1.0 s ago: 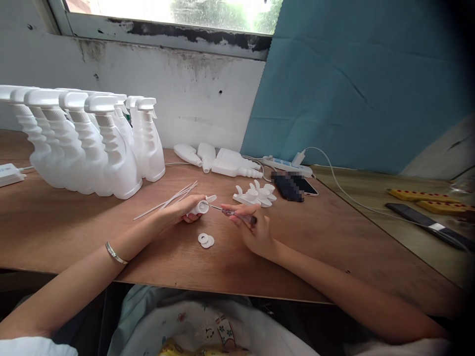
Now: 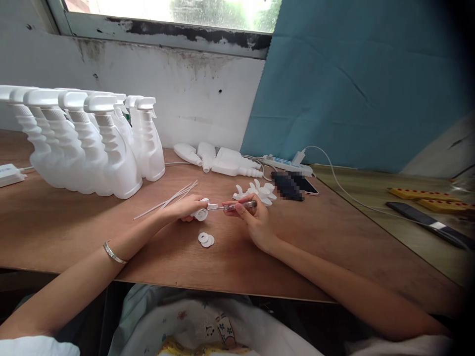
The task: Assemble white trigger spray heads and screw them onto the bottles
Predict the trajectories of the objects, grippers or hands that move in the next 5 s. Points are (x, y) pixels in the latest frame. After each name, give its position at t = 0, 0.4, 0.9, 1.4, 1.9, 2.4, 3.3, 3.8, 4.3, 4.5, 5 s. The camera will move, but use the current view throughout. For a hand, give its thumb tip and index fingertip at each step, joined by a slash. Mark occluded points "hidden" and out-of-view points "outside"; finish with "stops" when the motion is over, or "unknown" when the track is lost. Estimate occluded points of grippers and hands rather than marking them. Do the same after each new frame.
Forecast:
white trigger spray head: (201, 212) (203, 210) (204, 204) (211, 200) (221, 203) (235, 202) (237, 202) (238, 198) (245, 197) stops
small clear-handled screwdriver: (232, 207) (231, 209) (232, 212) (246, 225) (255, 230) (253, 202) hidden hidden (231, 219) (222, 217) (223, 221)
white ring gasket: (202, 215) (203, 218) (204, 228) (200, 241) stops
left hand: (209, 205)/(205, 209) (209, 209)/(206, 209) (212, 207)/(205, 203) (212, 195)/(212, 197) (222, 207)/(224, 199) (219, 210)/(216, 208) (220, 212)/(217, 211) (219, 212)/(217, 211) (201, 185)/(201, 184) (163, 154)/(158, 140) (121, 147)/(92, 132)
right hand: (237, 203)/(243, 204) (236, 202)/(241, 204) (233, 204)/(240, 207) (245, 196)/(247, 204) (230, 203)/(235, 203) (239, 199)/(247, 197) (238, 208)/(246, 196) (238, 203)/(249, 194) (232, 221)/(230, 219) (224, 220)/(222, 216) (225, 220)/(219, 211)

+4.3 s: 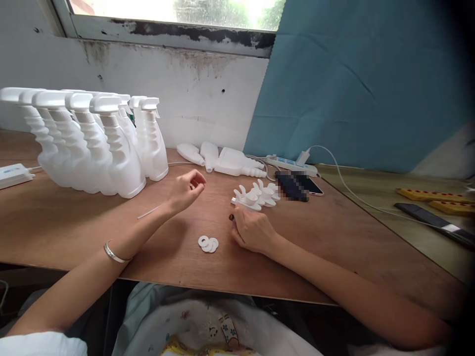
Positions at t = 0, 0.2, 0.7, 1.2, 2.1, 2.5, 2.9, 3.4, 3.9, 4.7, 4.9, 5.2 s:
small clear-handled screwdriver: (234, 219) (225, 217) (226, 220) (235, 225) (244, 226) stops
white plastic bottle: (125, 163) (125, 163) (124, 163) (135, 154) (189, 188) (192, 188) (190, 186) (191, 188) (177, 170) (175, 168) (186, 166) (202, 168)
white trigger spray head: (106, 105) (106, 105) (106, 104) (145, 109) (253, 208) (250, 218) (243, 228) (242, 235) (255, 243) (293, 183) stops
thin white dip tube: hidden hidden hidden hidden hidden hidden hidden hidden (227, 203) (264, 130) (260, 129) (259, 128)
left hand: (204, 185)/(204, 184) (166, 154)/(162, 140) (125, 147)/(97, 132) (149, 153)/(135, 144) (207, 198)/(219, 199) (204, 197)/(221, 195) (205, 196)/(219, 194) (205, 201)/(220, 192) (188, 180)/(199, 169) (189, 172)/(185, 160) (199, 170)/(201, 159) (219, 168)/(224, 160)
right hand: (235, 221)/(233, 219) (227, 220)/(225, 216) (228, 220)/(222, 210) (228, 223)/(227, 204) (236, 211)/(243, 205) (234, 221)/(240, 210) (230, 227)/(235, 210) (233, 223)/(230, 223) (246, 231)/(240, 233) (294, 171)/(290, 175) stops

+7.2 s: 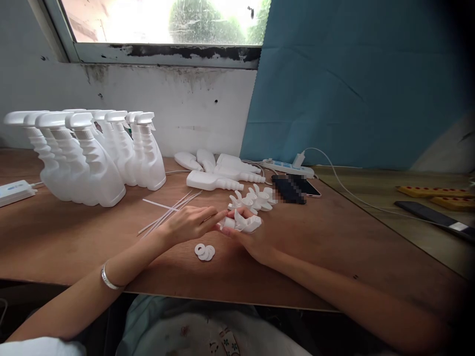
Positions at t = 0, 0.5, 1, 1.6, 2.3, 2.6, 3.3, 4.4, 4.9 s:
small clear-handled screwdriver: (236, 232) (236, 232) (236, 232) (236, 232) (236, 232) (236, 232) hidden (224, 234) (227, 229)
white trigger spray head: (244, 222) (237, 223) (236, 225) (245, 221) (246, 216) (244, 213) (223, 216) (208, 210) (209, 211)
thin white dip tube: (178, 210) (181, 211) (186, 214) (214, 225) (171, 215) (167, 215) (154, 218) stops
left hand: (219, 225)/(227, 213) (216, 228)/(225, 218) (217, 229)/(229, 228) (211, 227)/(225, 225) (193, 206)/(180, 194) (180, 209)/(179, 210) (226, 235)/(236, 214) (214, 220)/(206, 214) (212, 218)/(206, 214)
right hand: (224, 229)/(232, 221) (221, 231)/(224, 220) (221, 233)/(219, 223) (232, 226)/(229, 216) (231, 218)/(231, 209) (229, 218)/(232, 205) (222, 223)/(222, 211) (233, 246)/(226, 247) (227, 233)/(223, 234)

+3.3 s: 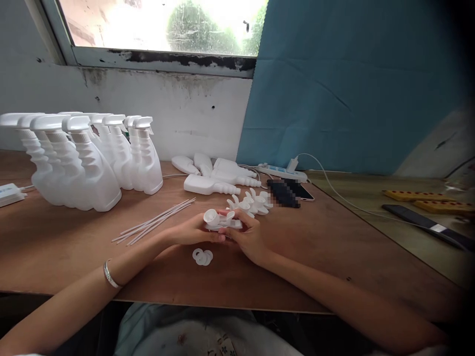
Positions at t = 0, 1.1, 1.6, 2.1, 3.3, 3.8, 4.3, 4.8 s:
small clear-handled screwdriver: hidden (224, 239) (226, 233) (233, 229) (237, 225) (237, 220) stops
white trigger spray head: (221, 221) (206, 214) (207, 215) (209, 222) (207, 221) (207, 220) (206, 223) (206, 226)
white ring gasket: (211, 216) (206, 212) (207, 213) (210, 224) (209, 223) (208, 221) (205, 224) (206, 232)
left hand: (224, 239)/(234, 218) (212, 224)/(204, 218) (210, 222)/(204, 218) (200, 221)/(202, 221) (198, 220)/(202, 219) (199, 223)/(204, 219) (195, 222)/(205, 218) (194, 223)/(208, 218)
right hand: (220, 228)/(221, 215) (232, 250)/(225, 251) (225, 237)/(222, 238) (233, 234)/(237, 233) (237, 228)/(249, 229) (239, 222)/(251, 221) (236, 224)/(247, 222) (233, 215)/(245, 213)

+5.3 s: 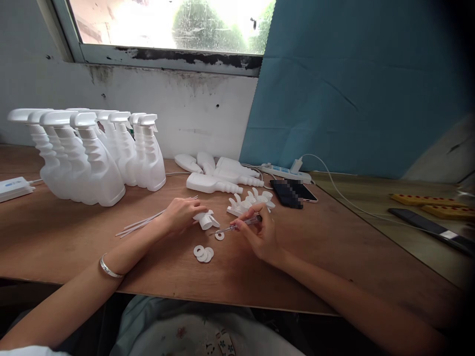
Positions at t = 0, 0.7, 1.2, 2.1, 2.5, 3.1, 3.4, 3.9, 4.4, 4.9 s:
small clear-handled screwdriver: (239, 225) (229, 232) (239, 244) (234, 242) (234, 257) (234, 256) (234, 255) (236, 247) (233, 257) (220, 256)
white trigger spray head: (206, 220) (210, 215) (218, 216) (214, 219) (219, 218) (237, 214) stops
white ring gasket: (220, 235) (204, 245) (199, 245) (199, 245) (199, 245) (199, 245) (199, 245) (199, 245) (199, 245) (194, 239)
left hand: (197, 218)/(207, 212) (201, 222)/(207, 210) (213, 218)/(216, 213) (213, 215)/(215, 204) (216, 224)/(214, 221) (228, 220)/(233, 210) (227, 219)/(223, 208) (209, 222)/(214, 220) (200, 253)/(210, 224) (198, 242)/(197, 239)
right hand: (237, 221)/(249, 218) (230, 230)/(238, 225) (239, 218)/(246, 215) (232, 224)/(232, 215) (225, 234)/(224, 226) (224, 236)/(224, 227) (224, 234)/(223, 225) (213, 228)/(216, 219) (210, 229)/(207, 218) (204, 244)/(207, 229)

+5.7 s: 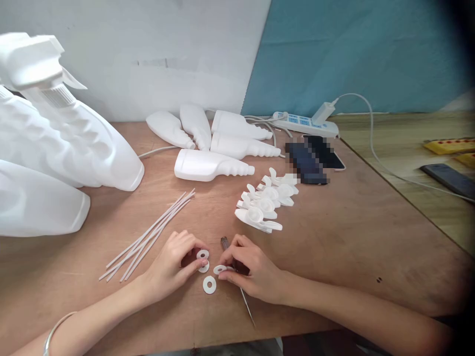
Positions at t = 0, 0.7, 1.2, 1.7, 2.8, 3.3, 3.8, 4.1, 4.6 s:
white ring gasket: (203, 266) (203, 261) (199, 255) (198, 255) (197, 254) (195, 253) (194, 247) stops
white ring gasket: (203, 256) (205, 242) (199, 235) (198, 236) (199, 240) (199, 240) (201, 236) stops
white ring gasket: (209, 285) (209, 285) (209, 285) (209, 285) (207, 259) stops
white ring gasket: (220, 270) (214, 252) (213, 243) (211, 242) (209, 232) (209, 232) (209, 232) (211, 231) (217, 230)
white ring gasket: (224, 270) (219, 250) (219, 240) (224, 246) (215, 249) stops
left hand: (208, 256)/(206, 253) (201, 258)/(207, 247) (194, 251)/(200, 239) (198, 256)/(212, 240) (194, 248)/(200, 243) (190, 247)/(200, 243) (191, 242)/(197, 242) (190, 246)/(198, 248) (190, 246)/(203, 244)
right hand: (220, 272)/(221, 267) (223, 259)/(216, 256) (226, 256)/(216, 241) (229, 250)/(225, 245) (222, 267)/(213, 258) (225, 257)/(218, 252) (225, 255)/(218, 248) (221, 263)/(213, 252) (224, 260)/(213, 249)

